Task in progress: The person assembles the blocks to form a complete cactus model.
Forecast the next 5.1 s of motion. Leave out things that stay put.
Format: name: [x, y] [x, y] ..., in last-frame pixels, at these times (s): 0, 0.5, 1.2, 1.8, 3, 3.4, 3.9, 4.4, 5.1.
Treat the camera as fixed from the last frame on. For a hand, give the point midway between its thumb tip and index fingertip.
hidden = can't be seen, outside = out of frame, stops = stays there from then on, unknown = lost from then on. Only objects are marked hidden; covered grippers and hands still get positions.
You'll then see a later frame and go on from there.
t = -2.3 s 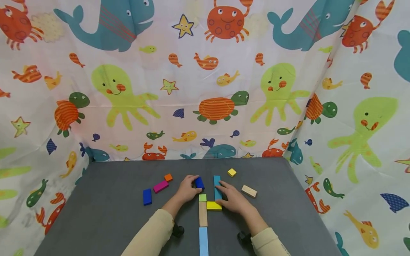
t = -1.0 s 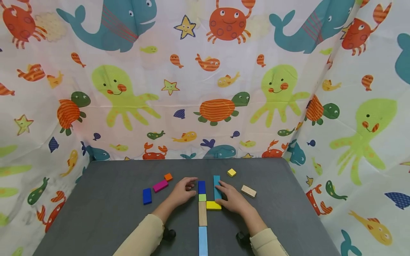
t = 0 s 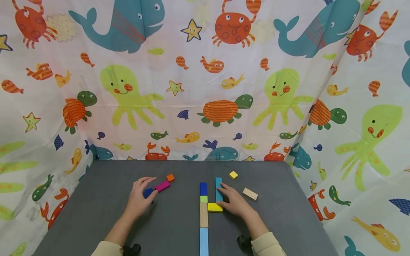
dark blue rectangular block: [149, 195] [149, 196] [151, 199] [159, 198] [193, 178] [198, 178] [200, 175] [202, 175] [204, 177]
left hand: [160, 183] [150, 196] [154, 198] [163, 197] [195, 177] [200, 177] [202, 174] [203, 174] [207, 175]

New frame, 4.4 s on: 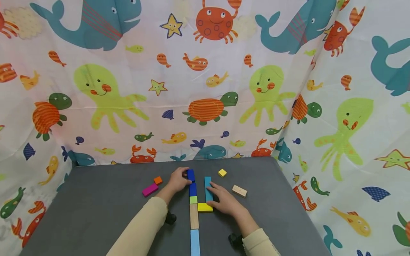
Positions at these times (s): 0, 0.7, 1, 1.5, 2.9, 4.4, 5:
small yellow cube: [222, 173] [222, 173] [222, 173] [222, 173] [214, 167] [190, 169] [191, 168]
left hand: [192, 174] [196, 175] [195, 176] [199, 191] [197, 197] stops

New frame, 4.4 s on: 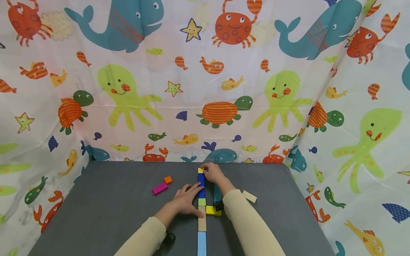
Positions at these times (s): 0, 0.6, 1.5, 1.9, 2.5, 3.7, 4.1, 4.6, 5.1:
short plain wooden block: [250, 197] [250, 197] [250, 197] [250, 197] [250, 197] [222, 180] [188, 193] [190, 197] [191, 198]
left hand: [207, 199] [207, 198] [217, 184] [239, 182] [245, 191] [219, 181] [187, 193] [188, 197] [165, 183]
right hand: [204, 168] [207, 174] [218, 196] [218, 199] [218, 215] [217, 216] [218, 204] [217, 198] [217, 198]

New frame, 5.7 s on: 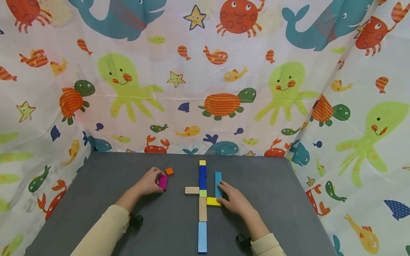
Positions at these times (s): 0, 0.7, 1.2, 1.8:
magenta rectangular block: [163, 183] [186, 178] stops
small orange cube: [169, 171] hidden hidden [177, 167]
left hand: [167, 182] [189, 177] [186, 172] [181, 167]

